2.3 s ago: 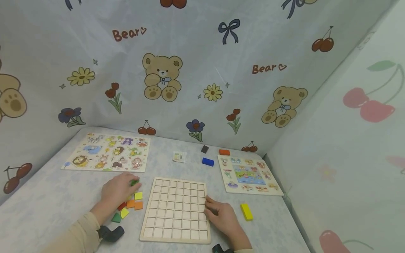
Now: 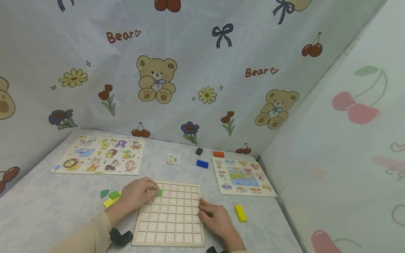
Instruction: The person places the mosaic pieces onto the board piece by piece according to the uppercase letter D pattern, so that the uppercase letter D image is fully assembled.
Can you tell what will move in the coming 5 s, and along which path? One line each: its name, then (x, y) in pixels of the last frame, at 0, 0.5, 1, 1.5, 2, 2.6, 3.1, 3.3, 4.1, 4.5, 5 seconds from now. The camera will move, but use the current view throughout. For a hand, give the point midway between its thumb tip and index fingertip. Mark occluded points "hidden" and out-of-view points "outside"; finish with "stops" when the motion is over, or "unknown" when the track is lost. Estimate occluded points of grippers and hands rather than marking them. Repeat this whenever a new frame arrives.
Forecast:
yellow square tile: (124, 192) (124, 192) (124, 192) (126, 192) (125, 191) (151, 200) (158, 201) stops
left hand: (159, 192) (122, 177) (123, 193) (128, 195) (126, 194) (153, 201) (158, 205) (158, 204) (130, 192) (133, 202) (136, 203)

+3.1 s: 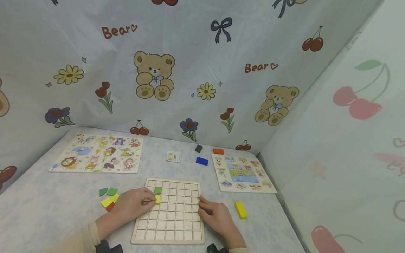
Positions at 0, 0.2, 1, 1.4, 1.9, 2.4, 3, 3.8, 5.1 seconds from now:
yellow square tile: (131, 197) (131, 197) (131, 197) (132, 197) (135, 197) (149, 206) (157, 209) (156, 206) (155, 205)
left hand: (157, 204) (157, 202) (129, 190) (132, 200) (136, 201) (150, 210) (157, 214) (157, 211) (122, 199)

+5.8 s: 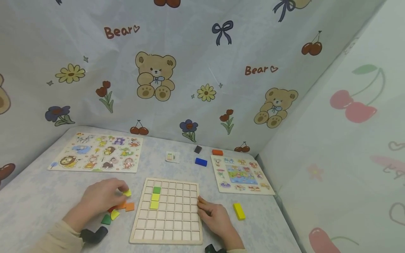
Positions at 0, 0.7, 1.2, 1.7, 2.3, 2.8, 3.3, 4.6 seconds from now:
yellow square tile: (127, 193) (153, 216) stops
orange square tile: (130, 207) hidden hidden (130, 206) (145, 217) (152, 226) stops
left hand: (129, 198) (154, 220) (148, 207) (132, 209) (146, 219) (152, 230) (153, 228) (119, 191)

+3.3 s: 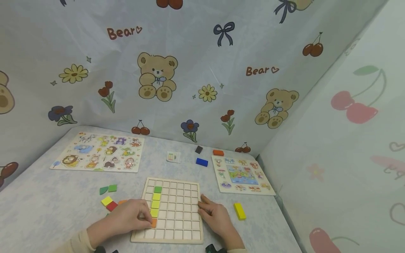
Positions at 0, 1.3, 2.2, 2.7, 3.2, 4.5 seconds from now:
green square tile: (113, 188) (119, 188) (164, 194) (166, 191) stops
left hand: (154, 228) (121, 190) (167, 196) (168, 193) (154, 182) (107, 202)

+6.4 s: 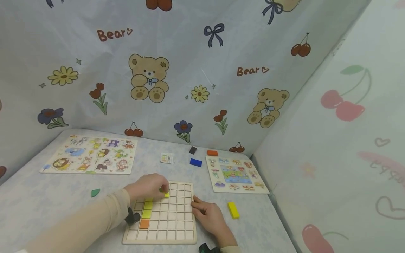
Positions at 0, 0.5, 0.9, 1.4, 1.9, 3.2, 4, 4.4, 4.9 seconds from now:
dark green quarter-circle tile: (95, 193) (95, 193) (95, 193) (95, 193) (95, 191) (103, 191) (125, 189) (165, 196) (175, 200)
left hand: (168, 197) (168, 194) (149, 180) (96, 186) (96, 192) (104, 189) (127, 192) (168, 198) (177, 201)

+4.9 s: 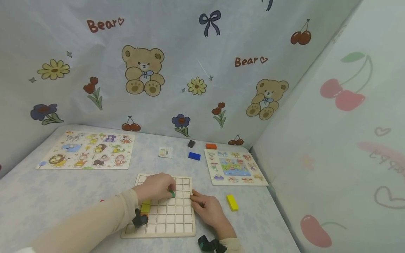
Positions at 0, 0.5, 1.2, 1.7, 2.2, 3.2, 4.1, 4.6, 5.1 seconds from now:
red square tile: (103, 204) (103, 204) (103, 204) (103, 204) (103, 201) (157, 199) (172, 203) stops
left hand: (175, 196) (175, 197) (139, 177) (105, 201) (106, 202) (160, 201) (175, 205) (162, 191) (111, 192)

